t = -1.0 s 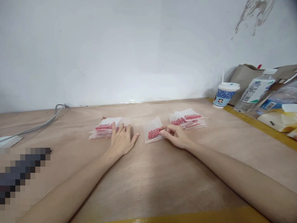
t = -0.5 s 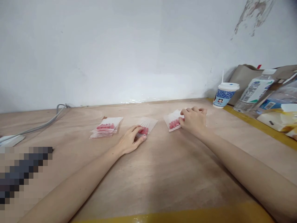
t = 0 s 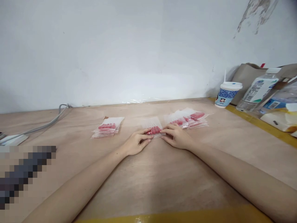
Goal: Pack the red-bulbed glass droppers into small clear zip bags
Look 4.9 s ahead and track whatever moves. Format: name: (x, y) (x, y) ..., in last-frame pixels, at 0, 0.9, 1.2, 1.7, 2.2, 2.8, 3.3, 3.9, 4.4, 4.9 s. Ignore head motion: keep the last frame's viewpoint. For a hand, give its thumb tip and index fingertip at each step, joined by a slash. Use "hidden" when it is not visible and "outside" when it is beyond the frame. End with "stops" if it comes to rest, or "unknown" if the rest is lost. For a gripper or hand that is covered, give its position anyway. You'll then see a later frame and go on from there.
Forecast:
clear zip bag of red-bulbed droppers: (152, 128) (152, 127) (150, 127) (148, 127) (151, 128) (154, 126) (170, 120) stops
clear zip bag of red-bulbed droppers: (110, 124) (110, 124) (110, 124) (110, 124) (110, 124) (110, 124) (113, 124) (144, 126) (151, 130) (151, 128)
left hand: (150, 140)/(154, 137) (153, 138)/(153, 131) (155, 137)/(157, 134) (155, 136)/(156, 137) (151, 134)/(151, 137) (144, 133)/(143, 134) (121, 132)/(115, 128) (149, 140)/(148, 126) (150, 137)/(152, 131) (152, 140)/(154, 135)
right hand: (164, 136)/(159, 134) (164, 131)/(164, 134) (159, 133)/(160, 135) (157, 135)/(157, 136) (160, 133)/(160, 136) (169, 128)/(166, 131) (175, 125)/(179, 122) (165, 131)/(168, 129) (165, 139)/(161, 134) (163, 134)/(161, 136)

